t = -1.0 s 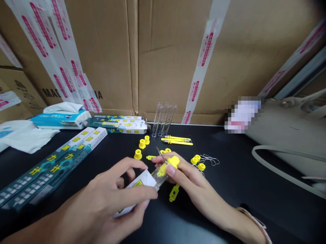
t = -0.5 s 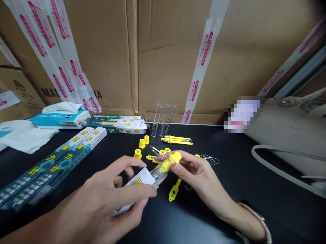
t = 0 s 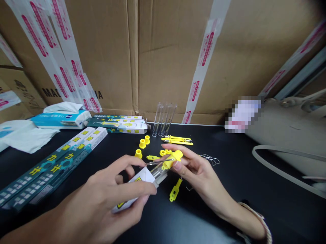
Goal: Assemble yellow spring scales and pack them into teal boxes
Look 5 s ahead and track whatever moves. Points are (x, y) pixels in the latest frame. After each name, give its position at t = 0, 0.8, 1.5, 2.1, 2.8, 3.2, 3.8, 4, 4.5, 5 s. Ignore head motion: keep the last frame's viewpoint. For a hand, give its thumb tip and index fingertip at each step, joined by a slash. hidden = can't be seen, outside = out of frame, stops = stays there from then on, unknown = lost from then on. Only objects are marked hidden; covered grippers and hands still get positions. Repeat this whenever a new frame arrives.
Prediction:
teal and white box: (127, 195) (129, 198) (124, 201) (123, 202) (108, 206) (108, 202) (106, 204) (107, 204) (109, 207) (157, 175)
left hand: (136, 189)/(156, 197) (140, 190)/(160, 200) (140, 189)/(151, 170) (140, 193)/(147, 174) (154, 177)/(161, 163) (159, 174)/(167, 154) (158, 174)/(170, 154) (159, 174)/(171, 155) (164, 174)/(178, 155) (160, 159)/(169, 161)
right hand: (170, 160)/(163, 148) (159, 175)/(149, 160) (155, 181)/(156, 165) (156, 181)/(156, 178) (165, 164)/(164, 156) (169, 161)/(167, 149) (169, 161)/(167, 148) (169, 160)/(166, 148) (168, 162)/(165, 148) (186, 139)/(186, 148)

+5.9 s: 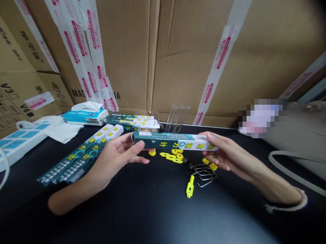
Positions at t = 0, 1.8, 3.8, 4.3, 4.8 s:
teal and white box: (174, 142) hidden (105, 154) (105, 156) (112, 153)
right hand: (202, 135)/(198, 142) (195, 149)/(185, 147) unknown

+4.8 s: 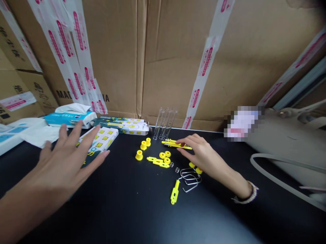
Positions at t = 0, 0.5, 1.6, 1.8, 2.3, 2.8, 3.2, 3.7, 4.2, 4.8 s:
yellow rod with spring: (176, 145) (174, 145) (152, 159) (147, 158) (144, 155) (139, 152) (139, 155) (144, 159) (152, 167) (153, 177)
yellow ring cap: (168, 155) (168, 155) (168, 155) (167, 155) (199, 128) (215, 125) (153, 180) (153, 181) (156, 183) (154, 191)
left hand: (102, 148)/(99, 130) (161, 190)/(165, 195) (157, 164)/(152, 165) (155, 162)/(148, 164) (151, 159)/(147, 161) (146, 153)/(144, 158) (148, 158)/(145, 163) (152, 164)/(150, 169) (157, 176)/(155, 179) (158, 179)/(154, 188)
right hand: (179, 149)/(176, 144) (178, 149)/(177, 147) (176, 151)/(169, 149) (174, 153)/(165, 150) (199, 131)/(198, 125) (213, 130)/(210, 122) (153, 186)/(157, 178) (153, 188)/(157, 180) (153, 188)/(159, 184) (161, 207)/(167, 195)

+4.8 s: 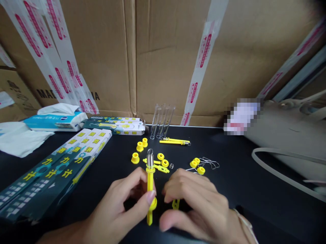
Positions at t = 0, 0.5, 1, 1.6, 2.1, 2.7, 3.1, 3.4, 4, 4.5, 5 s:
yellow rod with spring: (150, 184) (157, 194) (160, 195) (160, 197) (160, 203) (155, 206) stops
yellow ring cap: (152, 203) (149, 212) (149, 213) (149, 214) (148, 213) stops
clear plastic tube: (155, 122) (155, 122) (155, 122) hidden hidden hidden hidden hidden (179, 153) (197, 125) (183, 124)
left hand: (156, 188)/(152, 199) (150, 204)/(148, 213) (150, 208)/(148, 214) (148, 207)/(149, 213) (146, 193)/(145, 194) (135, 162)/(136, 162) (135, 164)/(137, 163) (135, 164)/(139, 159) (134, 164)/(136, 155) (136, 165)/(138, 152) (135, 167)/(138, 151)
right hand: (160, 229)/(167, 208) (156, 144)/(153, 137) (148, 148)/(144, 144) (140, 150)/(137, 147) (142, 151)/(137, 148) (145, 151)/(140, 150) (145, 152)/(141, 150) (147, 152)/(142, 146) (183, 158)/(185, 156) (191, 124)/(196, 122) (179, 124)/(182, 124)

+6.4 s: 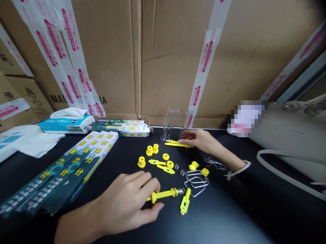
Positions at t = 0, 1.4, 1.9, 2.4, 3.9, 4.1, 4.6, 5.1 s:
yellow rod with spring: (162, 195) (158, 190) (156, 185) (155, 175) (166, 218) (167, 213) stops
yellow ring cap: (153, 197) (150, 192) (149, 190) (145, 177) (163, 217) (163, 212) (162, 212) (161, 211)
left hand: (155, 199)/(156, 196) (151, 191)/(155, 191) (151, 186)/(150, 194) (147, 180)/(151, 180) (162, 213)/(153, 213) (164, 214)/(154, 210) (162, 216)/(153, 213) (161, 213)/(151, 213)

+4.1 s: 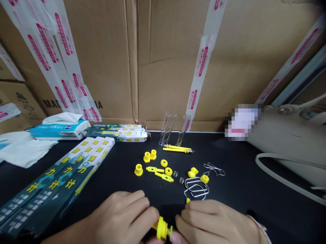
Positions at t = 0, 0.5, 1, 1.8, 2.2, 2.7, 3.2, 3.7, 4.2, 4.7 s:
yellow rod with spring: (166, 230) (165, 231) (164, 230) (158, 223) (159, 222) (157, 215) (155, 204) (153, 199) (137, 168) (134, 161)
yellow ring cap: (161, 228) (160, 229) (159, 228) (157, 222) (157, 221) (155, 214) (153, 204) (151, 199) (135, 170) (133, 163)
yellow rod with spring: (176, 147) (176, 147) (176, 147) (176, 152) (177, 153) (180, 152) (176, 154) stops
yellow rod with spring: (178, 150) (178, 150) (178, 150) (176, 156) (177, 156) (179, 161) stops
left hand: (163, 232)/(152, 226) (160, 236)/(150, 230) (159, 232)/(149, 229) (153, 219)/(146, 228) (152, 218)/(146, 229) (150, 207)/(147, 223) (151, 205)/(147, 215) (148, 200)/(147, 213) (134, 175)/(137, 187) (132, 166)/(139, 174)
right hand: (174, 231)/(175, 241) (173, 228)/(170, 230) (178, 243)/(174, 237) (184, 154)/(185, 154) (185, 154)/(191, 156) (188, 151)/(192, 153) (187, 154)/(187, 155) (188, 161)/(185, 164) (185, 176)/(193, 191) (187, 162)/(185, 166)

